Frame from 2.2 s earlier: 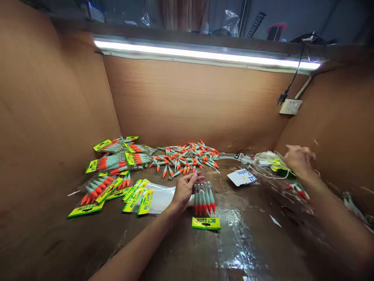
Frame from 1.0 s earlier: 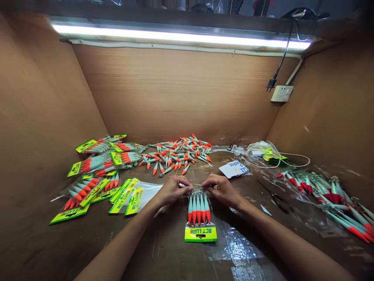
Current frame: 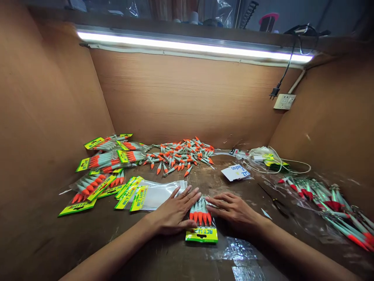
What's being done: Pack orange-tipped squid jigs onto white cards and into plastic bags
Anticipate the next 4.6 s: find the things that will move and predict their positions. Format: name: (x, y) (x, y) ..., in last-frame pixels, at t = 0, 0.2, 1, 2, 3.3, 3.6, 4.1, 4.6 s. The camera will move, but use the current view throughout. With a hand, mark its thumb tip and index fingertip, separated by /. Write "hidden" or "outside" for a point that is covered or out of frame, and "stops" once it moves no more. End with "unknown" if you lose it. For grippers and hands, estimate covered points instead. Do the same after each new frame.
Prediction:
bag of five squid jigs with yellow header: (200, 219) (194, 219) (155, 131) (146, 143) (119, 145) (127, 148) stops
white card holder with blue lettering: (236, 173) (236, 173) (236, 173) (194, 174) (175, 182) (182, 182) stops
left hand: (196, 226)/(201, 194) (199, 207)/(205, 190) (194, 202)/(198, 195) (194, 190)/(179, 165) (180, 176)/(175, 173) (184, 183)/(179, 173) stops
right hand: (220, 215)/(206, 208) (208, 211)/(196, 207) (168, 143)/(167, 146) (196, 163)/(194, 162) (124, 147)/(123, 149) (146, 155)/(145, 157) (145, 162)/(147, 159) unknown

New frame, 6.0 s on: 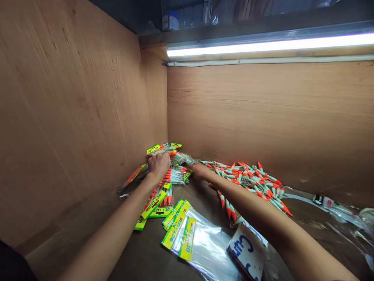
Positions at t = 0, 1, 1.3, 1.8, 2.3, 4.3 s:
bunch of packed squid jig bags: (161, 170) (155, 169) (155, 169) (160, 162) (162, 161) outside
left hand: (167, 156)/(166, 158) (208, 179)/(206, 179) (185, 169)/(186, 163) (152, 170)/(154, 155) (153, 166)/(157, 153) unknown
right hand: (191, 177)/(190, 172) (197, 163)/(198, 160) (191, 163)/(192, 158) (173, 166)/(162, 149) (181, 164)/(176, 149) unknown

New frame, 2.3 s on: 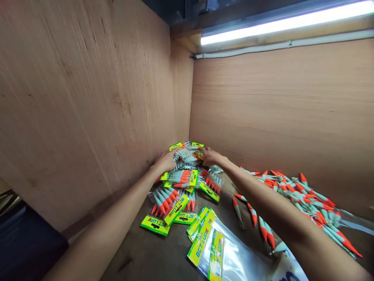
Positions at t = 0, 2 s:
bunch of packed squid jig bags: (185, 160) outside
left hand: (176, 164)/(179, 151) outside

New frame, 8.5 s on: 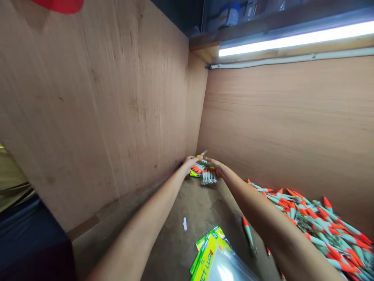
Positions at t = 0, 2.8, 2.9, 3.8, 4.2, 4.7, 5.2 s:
stack of empty clear bags with yellow headers: (219, 261) (219, 261) (219, 261) (219, 261) (219, 261) (219, 261) (229, 266)

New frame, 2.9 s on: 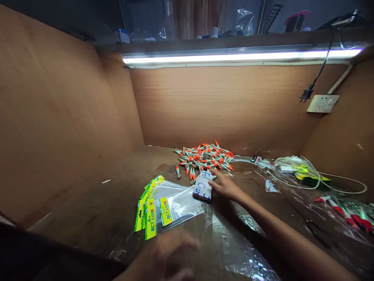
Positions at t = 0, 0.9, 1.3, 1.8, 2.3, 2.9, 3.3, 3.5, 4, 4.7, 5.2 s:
white card holder with blue lettering: (203, 186) (201, 211) (192, 208) (191, 209) (190, 219) (190, 219) (190, 219) (190, 219) (198, 180) (191, 174) (193, 174)
stack of empty clear bags with yellow headers: (165, 205) (165, 205) (165, 205) (165, 205) (160, 189) (157, 194) (158, 198) (142, 195) stops
orange-tipped squid jig: hidden hidden hidden hidden hidden (220, 168) (219, 169) (215, 169) (212, 170) (200, 187) (200, 187)
left hand: (187, 262)/(197, 228) (206, 231)/(207, 194) (189, 228)/(196, 195) (189, 230)/(196, 200) (189, 202)/(191, 181) (167, 211)/(173, 188) (164, 199)/(170, 183) (172, 214)/(178, 187) (191, 196)/(194, 173) (191, 192)/(191, 171) (192, 191)/(191, 171)
right hand: (212, 183)/(209, 172) (205, 180)/(204, 179) (203, 176)/(202, 175) (209, 171)/(209, 170) (214, 177)/(213, 176) (220, 170)/(219, 168) (219, 170)/(217, 167) (217, 171)/(214, 169) (218, 171)/(217, 174) (213, 175)/(207, 174) (223, 162)/(218, 157)

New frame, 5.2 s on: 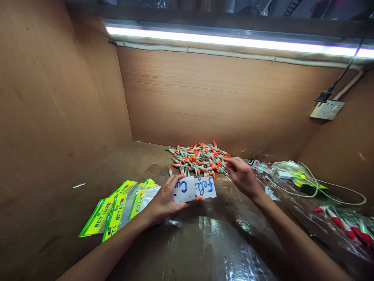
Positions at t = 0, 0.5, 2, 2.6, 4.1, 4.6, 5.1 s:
white card holder with blue lettering: (195, 189) (193, 189) (195, 208) (200, 214) (212, 221) (207, 226) (203, 226)
orange-tipped squid jig: (199, 197) (199, 197) (204, 215) (210, 221) (213, 229) (213, 234) (211, 234)
orange-tipped squid jig: (226, 162) (209, 176) (205, 209) (211, 216) (214, 223) (214, 227) (212, 227)
orange-tipped squid jig: hidden hidden (217, 175) (210, 203) (214, 216) (215, 221) (212, 221)
orange-tipped squid jig: hidden hidden hidden hidden (224, 209) (214, 211) (211, 216)
left hand: (188, 203)/(188, 177) (189, 204)/(187, 178) (194, 223)/(195, 190) (197, 229)/(200, 195) (198, 232)/(204, 199) (199, 237)/(204, 202) (196, 244)/(200, 202)
right hand: (226, 169)/(220, 162) (218, 178)/(214, 178) (219, 178)/(218, 177) (211, 208)/(213, 212) (233, 214)/(231, 213) (218, 189)/(214, 191) (212, 166)/(210, 167)

